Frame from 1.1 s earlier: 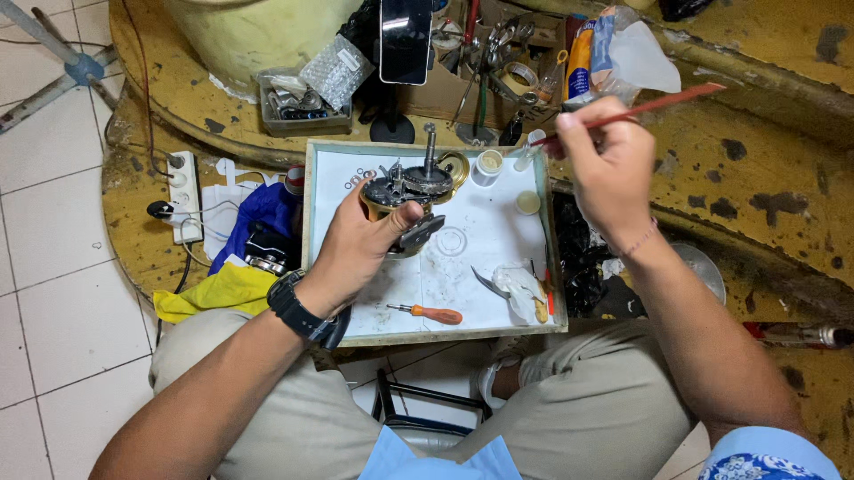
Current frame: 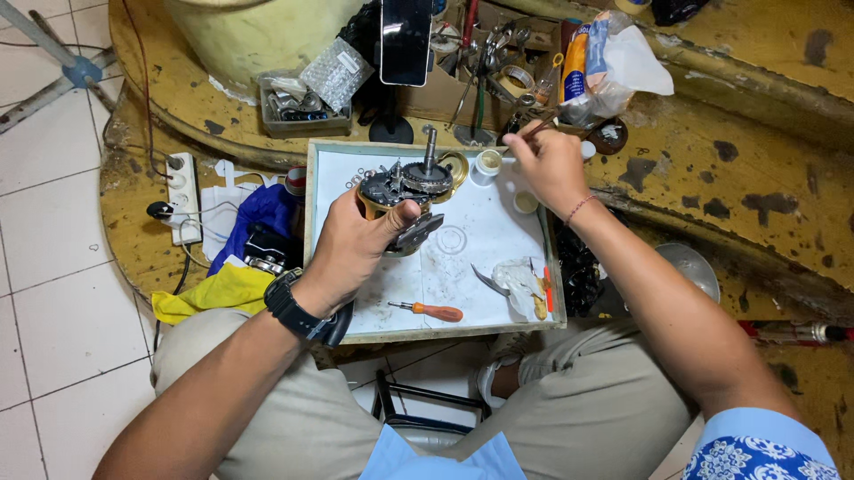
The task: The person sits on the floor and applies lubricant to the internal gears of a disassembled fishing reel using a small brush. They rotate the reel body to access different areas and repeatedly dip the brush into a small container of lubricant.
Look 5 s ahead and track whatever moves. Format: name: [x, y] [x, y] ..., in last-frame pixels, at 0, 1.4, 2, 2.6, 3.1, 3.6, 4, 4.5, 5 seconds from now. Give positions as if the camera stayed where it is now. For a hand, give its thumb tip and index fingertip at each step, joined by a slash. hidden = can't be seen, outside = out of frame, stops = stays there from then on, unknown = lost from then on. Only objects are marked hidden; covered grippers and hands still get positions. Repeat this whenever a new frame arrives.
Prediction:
gold and black fishing reel body: [407, 203] [416, 214] [425, 233] [432, 231] [431, 234] [427, 229] [414, 201] [407, 202] [410, 216]
thin red-handled brush: [550, 123] [552, 123] [572, 145] [557, 143] [569, 155] [587, 164] [560, 118] [554, 122] [636, 133]
left hand: [429, 196]/[413, 194] [404, 184]/[403, 225] [452, 206]/[420, 243] [455, 226]/[418, 236] [445, 203]/[423, 237] [423, 202]/[414, 234] [419, 188]/[416, 192] [391, 177]/[420, 182] [379, 182]/[448, 197]
right hand: [504, 140]/[512, 145] [530, 118]/[524, 134] [535, 155]/[516, 173] [515, 155]/[505, 175] [521, 167]/[509, 184] [528, 177]/[516, 193] [525, 123]/[528, 132] [515, 133]/[520, 142] [626, 117]/[600, 136]

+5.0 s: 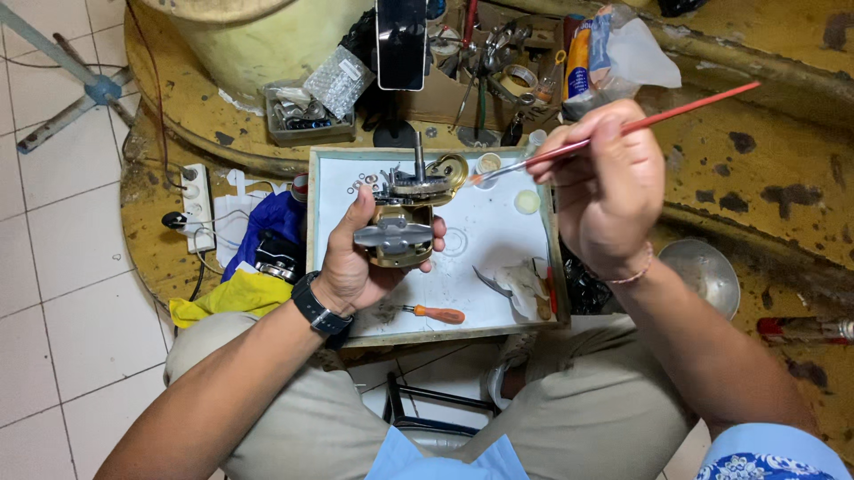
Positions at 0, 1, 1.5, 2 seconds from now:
thin red-handled brush: [617, 131] [614, 174] [608, 197] [596, 189]
left hand: [366, 189]/[439, 200] [428, 253]/[413, 190] [407, 237]/[426, 178] [392, 229]/[430, 184]
right hand: [605, 115]/[581, 135] [564, 163]/[555, 174] [562, 187]/[552, 189] [563, 180]/[551, 179]

